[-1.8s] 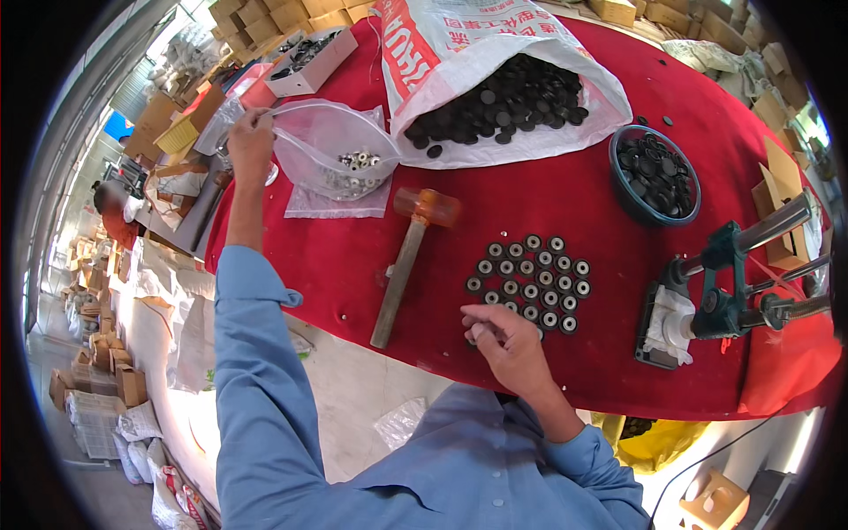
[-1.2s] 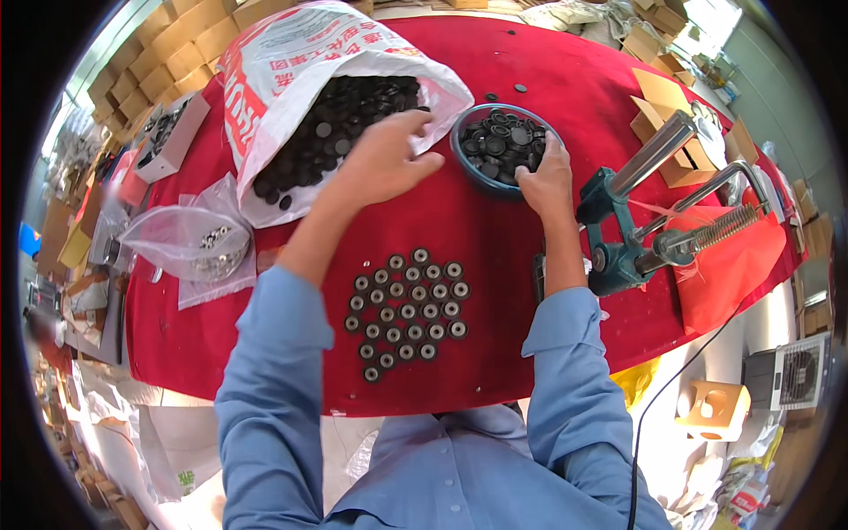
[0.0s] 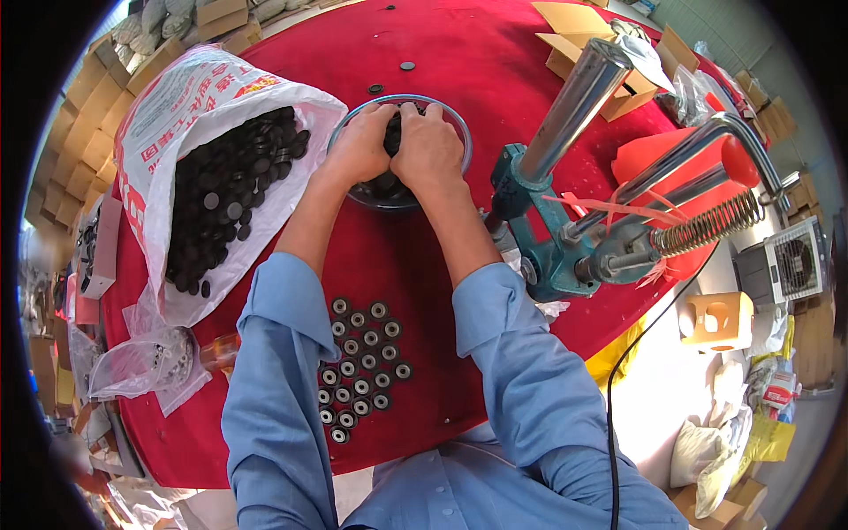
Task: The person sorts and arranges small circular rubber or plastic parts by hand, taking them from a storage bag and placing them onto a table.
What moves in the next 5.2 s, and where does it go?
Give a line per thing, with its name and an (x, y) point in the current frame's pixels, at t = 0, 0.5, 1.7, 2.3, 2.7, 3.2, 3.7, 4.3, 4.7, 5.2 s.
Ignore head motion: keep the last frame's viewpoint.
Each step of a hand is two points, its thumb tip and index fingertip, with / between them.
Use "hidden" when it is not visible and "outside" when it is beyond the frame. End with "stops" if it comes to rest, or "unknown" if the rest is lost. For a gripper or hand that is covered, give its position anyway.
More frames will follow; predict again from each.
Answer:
handful of black plastic caps: (394, 135) (338, 249) (331, 363) stops
round black plastic cap: hidden hidden hidden (454, 327) (415, 355) (436, 345) (442, 341) (449, 337) stops
round black plastic cap: hidden hidden hidden (321, 428) (333, 437) (341, 420) (351, 427) (347, 425) (343, 421) (337, 423)
left hand: (390, 147)/(398, 112) (330, 250)/(326, 228) (318, 375)/(312, 349) (323, 430)/(307, 414) (336, 431)/(328, 423) (351, 421)/(339, 414) (362, 433)/(354, 426) (353, 435)/(351, 425) (351, 441)/(347, 424) (354, 439)/(342, 422)
right hand: (400, 149)/(409, 116) (353, 252)/(341, 220) (364, 338)/(338, 320) (441, 328)/(424, 312) (408, 362)/(395, 342) (430, 353)/(423, 339) (422, 356)/(412, 349) (428, 367)/(418, 361) (431, 370)/(420, 361) (406, 363)/(390, 349)

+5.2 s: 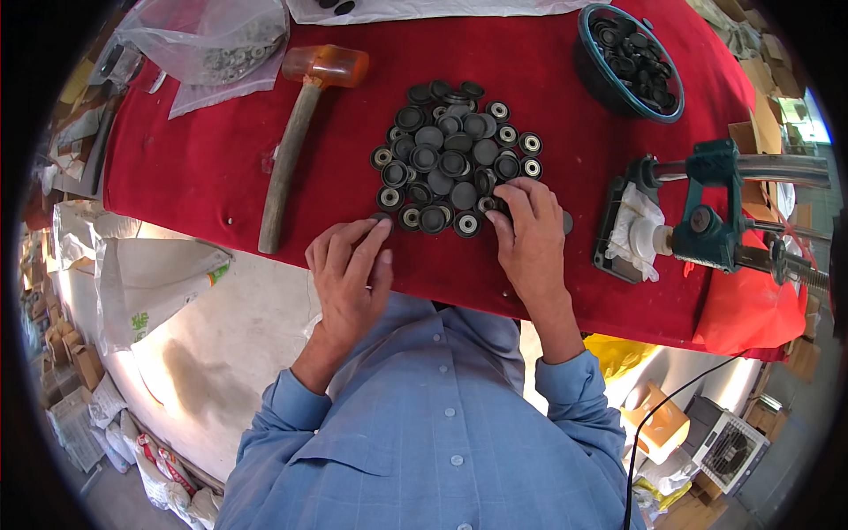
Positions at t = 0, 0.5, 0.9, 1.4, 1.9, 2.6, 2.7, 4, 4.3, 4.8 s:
round black plastic cap: (566, 223) (566, 223) (566, 223) (566, 223) (560, 226) hidden hidden hidden (530, 234) (530, 234)
round black plastic cap: (497, 226) (480, 236) (464, 244) stops
round black plastic cap: hidden (498, 209) (465, 222) (467, 225) (409, 232) stops
round black plastic cap: hidden (412, 212) (381, 225) (405, 219) (415, 223) (377, 217) stops
round black plastic cap: hidden hidden hidden hidden hidden hidden hidden (462, 210) (438, 214) (434, 215)
left hand: (379, 252)/(391, 222) (429, 233)/(437, 211) (380, 230)/(376, 208) (398, 233)/(407, 215) (403, 244)/(415, 227) (408, 225)/(415, 194) (409, 221)/(416, 189) (388, 223)/(391, 201) (386, 230)/(391, 207) (379, 239)/(390, 215)
right hand: (492, 216)/(498, 189) (497, 221)/(505, 203) (462, 236)/(463, 217) (472, 261)/(468, 226) (555, 235)/(561, 207) (494, 227)/(486, 201) (495, 229)/(486, 202) (456, 222)/(469, 192) (442, 228)/(443, 206) (441, 234)/(437, 211)

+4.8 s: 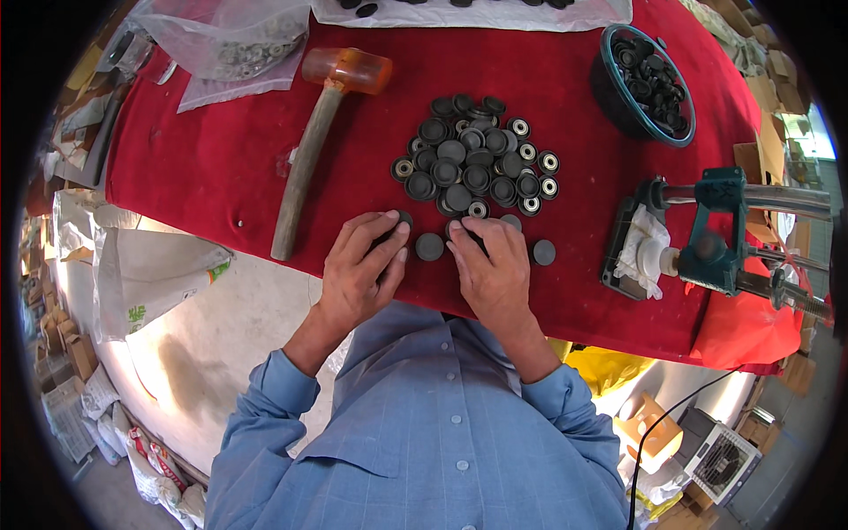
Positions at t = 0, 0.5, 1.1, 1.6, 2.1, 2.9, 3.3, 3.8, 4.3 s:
round gray plastic cap: hidden hidden hidden (495, 200) (473, 213) stops
round black plastic cap: hidden (418, 181) (375, 176) (393, 166) (379, 179) (381, 183) hidden hidden hidden
round black plastic cap: hidden hidden hidden hidden hidden hidden (526, 188) (504, 196) (498, 199)
round black plastic cap: hidden hidden hidden hidden hidden hidden (437, 173) (399, 185) (415, 188)
left hand: (394, 248)/(407, 226) (420, 201)/(416, 168) (389, 178)/(385, 153) (400, 185)/(411, 166) (388, 198)/(391, 180) (362, 212)/(386, 185) (435, 190)/(438, 162) (409, 186)/(407, 164) (417, 201)/(424, 182)
right hand: (456, 247)/(454, 224) (477, 251)/(476, 220) (451, 210)/(456, 190) (497, 215)/(502, 205) (484, 237)/(479, 219) (492, 212)/(493, 190) (528, 201)/(532, 185) (510, 220)/(509, 202) (508, 228)/(507, 206)

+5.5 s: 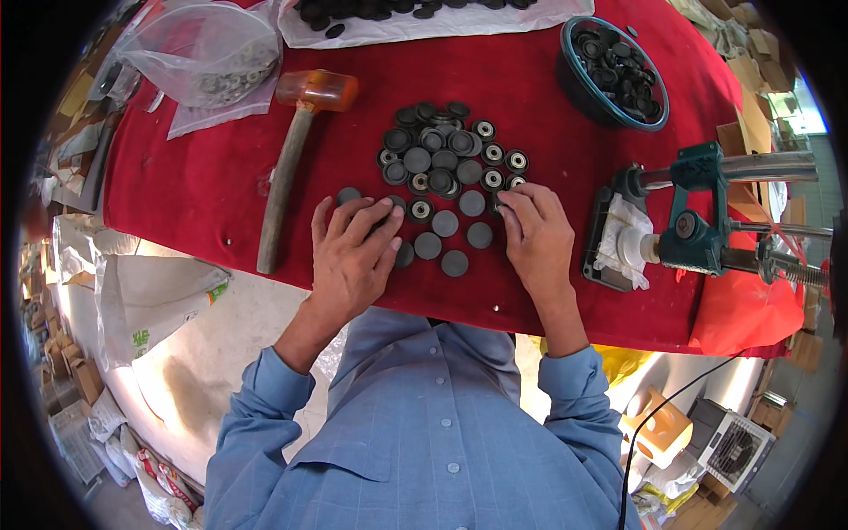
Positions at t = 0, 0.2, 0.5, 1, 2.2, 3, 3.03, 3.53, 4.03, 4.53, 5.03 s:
round black plastic cap: hidden hidden (415, 160) (414, 162) (418, 212) (424, 208) (423, 208) stops
round black plastic cap: hidden hidden hidden hidden (468, 172) (468, 172) (468, 172) (469, 172) (445, 185) stops
left hand: (391, 241)/(398, 213) (392, 236)/(396, 208) (397, 186)/(392, 155) (410, 174)/(411, 147) (410, 261)/(416, 224) (415, 254)/(425, 220) (415, 254)/(425, 219) (418, 250)/(426, 220) (390, 196)/(389, 178) (394, 192)/(383, 169) (401, 192)/(391, 178)
right hand: (506, 209)/(506, 193) (506, 222)/(502, 200) (500, 241)/(498, 209) (468, 199)/(474, 177) (527, 186)/(530, 174) (530, 221)/(517, 189) (530, 220)/(518, 189) (469, 181)/(472, 156) (445, 200)/(448, 181) (450, 203)/(446, 182) (462, 211)/(452, 185)

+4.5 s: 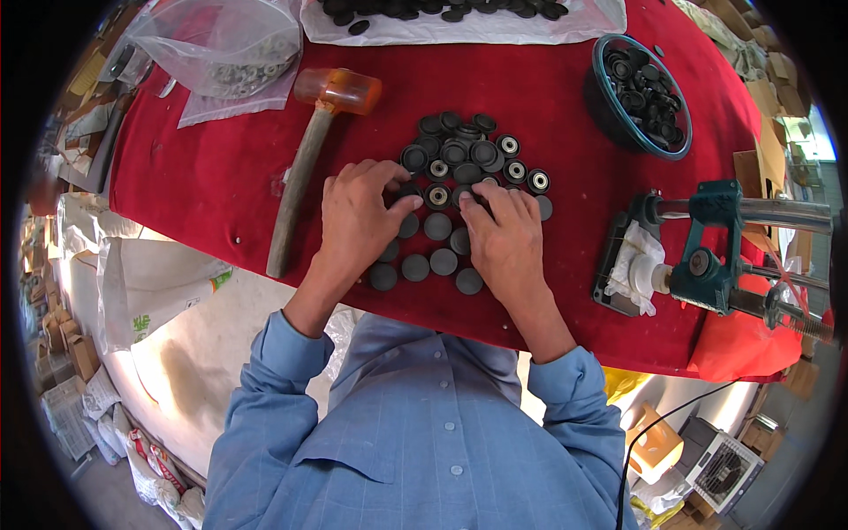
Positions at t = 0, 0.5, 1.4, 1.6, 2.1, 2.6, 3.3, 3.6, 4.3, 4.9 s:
round black plastic cap: hidden hidden (430, 174) (428, 183) (432, 193) (432, 193) (438, 196) (438, 197) stops
round black plastic cap: hidden hidden hidden hidden hidden hidden (510, 174) (497, 183) (487, 185) (487, 186)
left hand: (411, 200)/(401, 175) (419, 202)/(410, 186) (429, 184)/(428, 159) (435, 194)/(431, 171) (431, 209)/(428, 182) (435, 208)/(437, 189) (435, 220)/(445, 196) (434, 235)/(441, 198) (436, 227)/(444, 196) (430, 177)/(431, 151)
right hand: (468, 215)/(465, 195) (479, 225)/(472, 198) (523, 193)/(521, 178) (522, 196)/(519, 184) (509, 224)/(503, 193) (519, 221)/(510, 190) (501, 181)/(513, 160) (496, 189)/(495, 177) (494, 216)/(491, 190) (476, 169)/(481, 143)

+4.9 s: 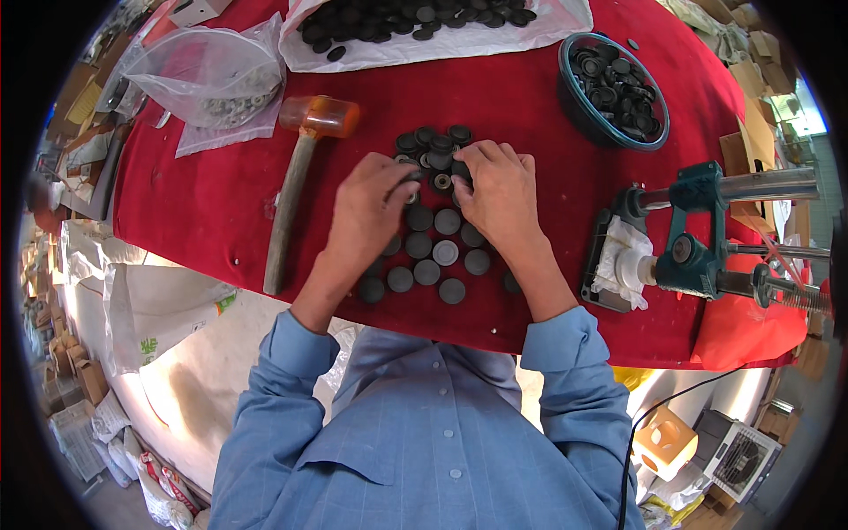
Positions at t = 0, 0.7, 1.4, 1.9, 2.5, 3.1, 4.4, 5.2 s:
round black plastic cap: (462, 171) (546, 191) (520, 184) (530, 186) (554, 180) stops
round black plastic cap: (412, 176) (376, 173) (371, 175) (388, 181) (388, 180) (386, 183) (376, 178) (379, 179)
round black plastic cap: hidden hidden hidden hidden hidden (414, 170) (417, 192) (416, 197)
left hand: (414, 192)/(413, 168) (385, 177)/(385, 158) (386, 169)/(383, 164) (389, 186)/(386, 166) (386, 194)/(386, 173) (388, 191)/(385, 170) (377, 194)/(376, 173) (380, 195)/(379, 173)
right hand: (459, 181)/(461, 156) (542, 195)/(552, 178) (518, 189)/(522, 173) (544, 176)/(530, 172) (559, 204)/(558, 173) (558, 198)/(561, 167) (427, 201)/(423, 192) (425, 232)/(419, 211)

